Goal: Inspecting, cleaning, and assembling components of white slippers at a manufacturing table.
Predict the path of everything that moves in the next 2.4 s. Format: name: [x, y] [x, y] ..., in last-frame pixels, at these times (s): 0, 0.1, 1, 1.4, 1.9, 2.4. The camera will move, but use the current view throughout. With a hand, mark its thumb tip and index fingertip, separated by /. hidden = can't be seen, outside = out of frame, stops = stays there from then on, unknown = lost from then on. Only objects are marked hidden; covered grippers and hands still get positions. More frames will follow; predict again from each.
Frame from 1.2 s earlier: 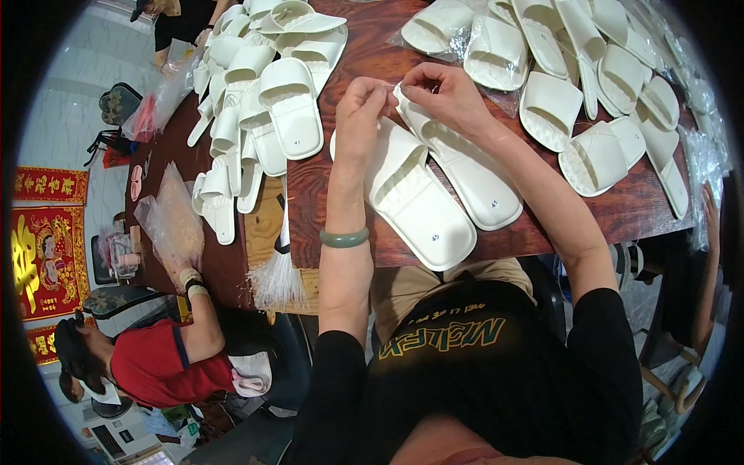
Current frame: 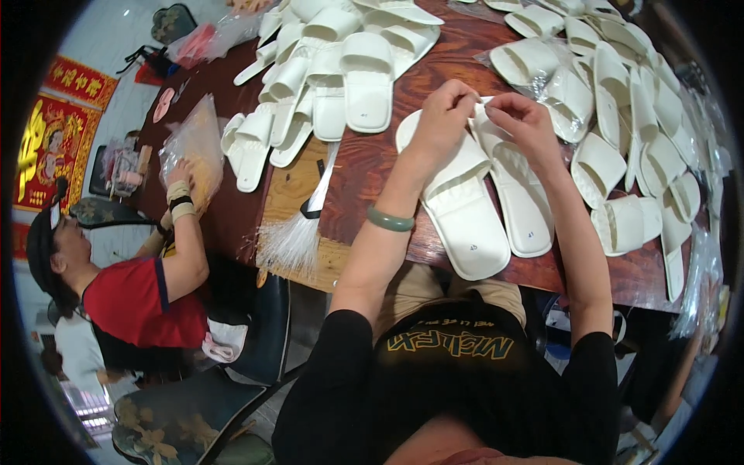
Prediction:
thin white plastic tag string: [481, 100] [484, 100] [494, 102] [491, 103] [493, 101] [478, 80]
left hand: [472, 98]/[476, 103] [471, 98]/[476, 103] [488, 100]/[485, 105] [485, 101]/[477, 111] [488, 102]/[480, 106] [457, 73]/[459, 78]
right hand: [492, 111]/[488, 109] [492, 107]/[490, 103] [500, 109]/[497, 109] [499, 108]/[497, 105] [501, 106]/[500, 101] [501, 96]/[498, 94]

